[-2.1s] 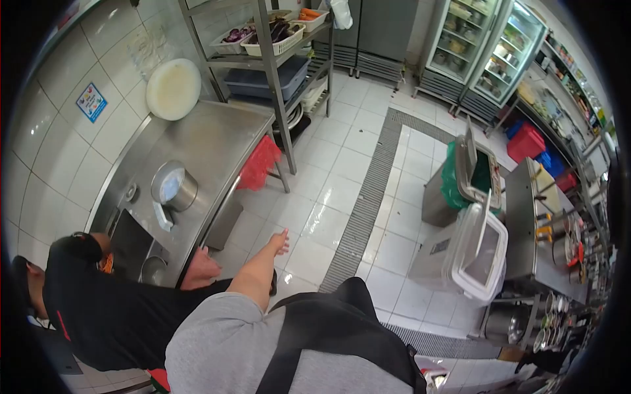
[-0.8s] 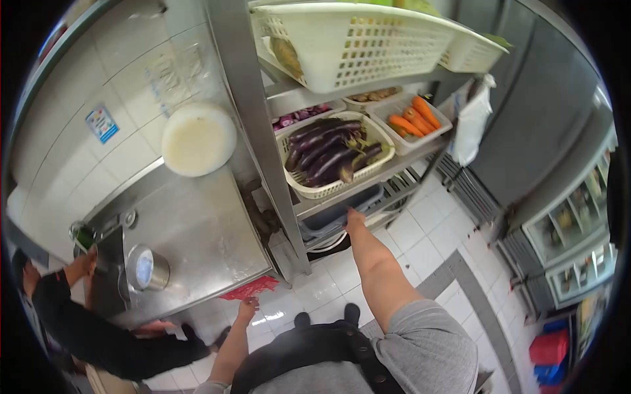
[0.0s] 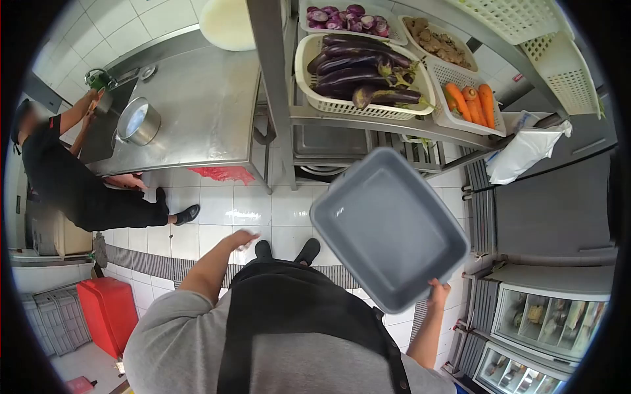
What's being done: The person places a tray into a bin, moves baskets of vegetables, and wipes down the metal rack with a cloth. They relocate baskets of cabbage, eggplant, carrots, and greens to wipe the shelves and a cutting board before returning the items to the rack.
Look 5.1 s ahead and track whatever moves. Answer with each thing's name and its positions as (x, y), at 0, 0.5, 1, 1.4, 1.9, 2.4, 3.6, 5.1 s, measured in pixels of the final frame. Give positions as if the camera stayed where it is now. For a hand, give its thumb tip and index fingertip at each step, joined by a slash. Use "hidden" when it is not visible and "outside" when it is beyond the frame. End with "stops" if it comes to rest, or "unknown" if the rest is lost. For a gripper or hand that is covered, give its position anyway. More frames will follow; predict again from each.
gray plastic bin: (389, 229) (309, 230) (229, 152) (224, 121) (217, 118) (217, 118) (206, 89) (202, 101)
steel tray: (330, 143) (330, 143) (330, 143) (330, 143) (326, 139) (356, 154) (193, 152) (209, 98)
white basket with leaf scraps: (513, 20) (513, 20) (513, 20) (513, 20) (513, 20) (513, 20) (513, 20) outside
left hand: (260, 235)/(254, 241) (232, 209)/(233, 204) (126, 169)/(125, 163) (155, 174)/(150, 171) (214, 267)/(215, 268) (243, 325)/(248, 333) (151, 147)/(155, 147) (174, 151)/(174, 143)
right hand: (430, 280)/(433, 277) (364, 278)/(367, 275) (238, 206)/(246, 203) (221, 205)/(222, 200) (337, 145)/(337, 147) (370, 186)/(371, 181) (224, 199)/(230, 192) unknown

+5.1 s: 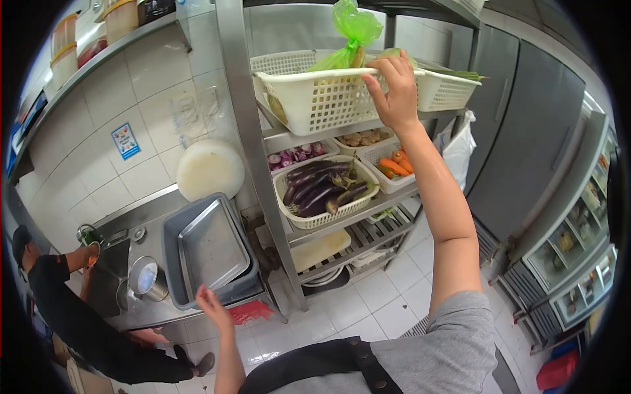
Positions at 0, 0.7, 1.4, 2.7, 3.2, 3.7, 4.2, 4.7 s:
green plastic bag of root vegetables: (345, 54) (316, 38) (476, 147) hidden hidden (389, 160) stops
white basket with leaf scraps: (330, 94) (330, 94) (330, 94) (360, 112) (427, 259) (386, 317) (230, 324) (127, 261)
left hand: (209, 292)/(204, 287) (258, 280)/(253, 274) (281, 308)/(279, 305) (331, 264)/(330, 255) (304, 218)/(335, 225) (256, 267)/(288, 274) (153, 350)/(156, 321) (132, 307)/(125, 301)
right hand: (363, 74)/(373, 63) (333, 2)/(328, 7) (475, 81)/(470, 76) (445, 108)/(448, 122) (570, 290)/(545, 288) (539, 363)/(512, 339) (379, 355)/(356, 314) (219, 276)/(221, 279)

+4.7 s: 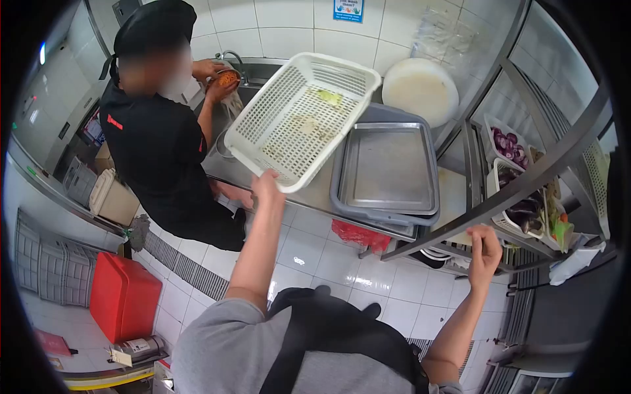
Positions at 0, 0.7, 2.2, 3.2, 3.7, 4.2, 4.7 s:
white basket of cabbage and gourds: hidden hidden hidden hidden hidden (591, 173) (588, 186)
left hand: (278, 173)/(267, 160) (344, 163)/(302, 153) (565, 246)/(579, 230) unknown
right hand: (475, 234)/(471, 236) (483, 288)/(480, 290) unknown

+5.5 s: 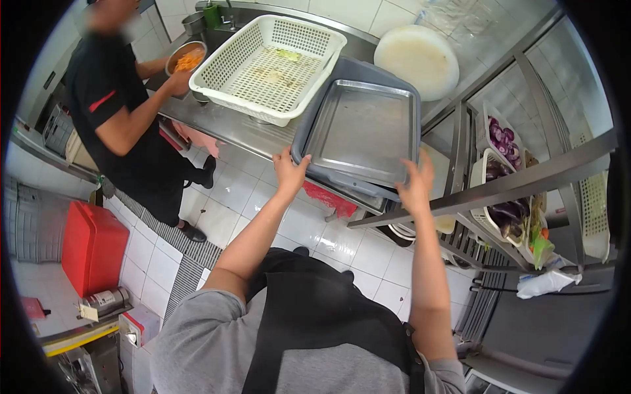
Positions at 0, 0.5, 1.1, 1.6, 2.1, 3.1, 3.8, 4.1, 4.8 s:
steel tray: (363, 131) (379, 123) (376, 131) (363, 137) (371, 134) stops
pink cloth: hidden hidden hidden hidden hidden hidden (145, 96) (141, 99) (171, 76)
left hand: (308, 158)/(291, 149) (353, 157)/(338, 147) (334, 154)/(319, 149) (298, 163)/(290, 160) (236, 241)/(230, 241) (160, 271)/(163, 277) (102, 204)/(103, 209) (118, 195)/(119, 202) (135, 189)/(136, 191)
right hand: (406, 179)/(415, 159) (374, 185)/(378, 170) (375, 181)/(371, 167) (383, 204)/(389, 198) (288, 233)/(288, 228) (139, 153)/(143, 150) (143, 99)/(146, 96) (140, 101)/(143, 100) (179, 64)/(172, 68)

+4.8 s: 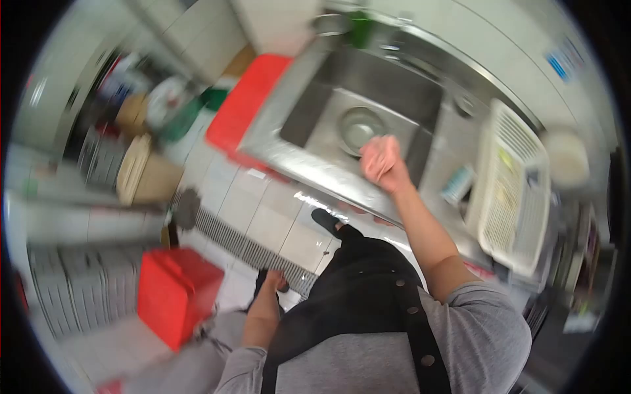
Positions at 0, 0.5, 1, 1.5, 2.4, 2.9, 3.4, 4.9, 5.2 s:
pink cloth: (379, 158) (473, 282) (564, 338) hidden hidden hidden hidden hidden hidden
left hand: (284, 272)/(285, 274) (348, 256)/(343, 246) (569, 328)/(572, 323) unknown
right hand: (390, 139)/(374, 141) (487, 279)/(477, 271) (565, 344)/(566, 338) unknown

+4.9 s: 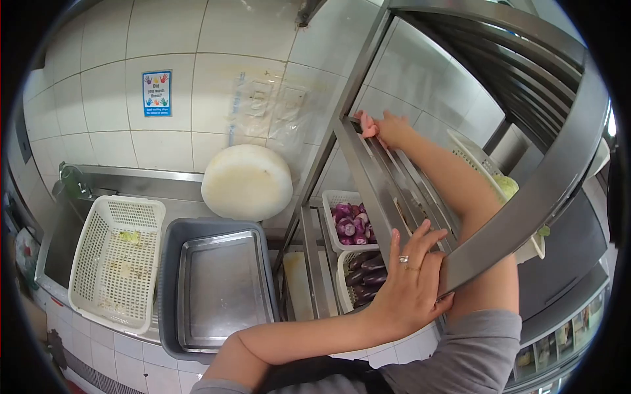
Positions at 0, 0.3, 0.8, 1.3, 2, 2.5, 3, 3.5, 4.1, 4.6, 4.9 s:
white basket of cabbage and gourds: (498, 192) (498, 192) (498, 192) (498, 192) (479, 216) (442, 190) (441, 189) (434, 193) (436, 194) stops
pink cloth: (368, 125) (369, 129) (479, 278) (513, 283) (522, 259) (513, 245) (484, 229) (477, 208) (469, 188) (479, 175) (494, 194)
left hand: (452, 292)/(439, 258) (445, 292)/(439, 256) (445, 292)/(448, 248) (514, 296)/(539, 295) (517, 241)/(516, 239) (506, 230)/(510, 225) (508, 235)/(516, 227) stops
right hand: (378, 136)/(371, 124) (383, 144)/(374, 132) (492, 298)/(484, 285) (518, 287)/(524, 276) (527, 255)/(522, 253) (513, 252)/(514, 248) (487, 227)/(482, 223) (440, 166)/(439, 170) (470, 189)/(469, 194) (471, 173)/(467, 172) (498, 202)/(497, 202)

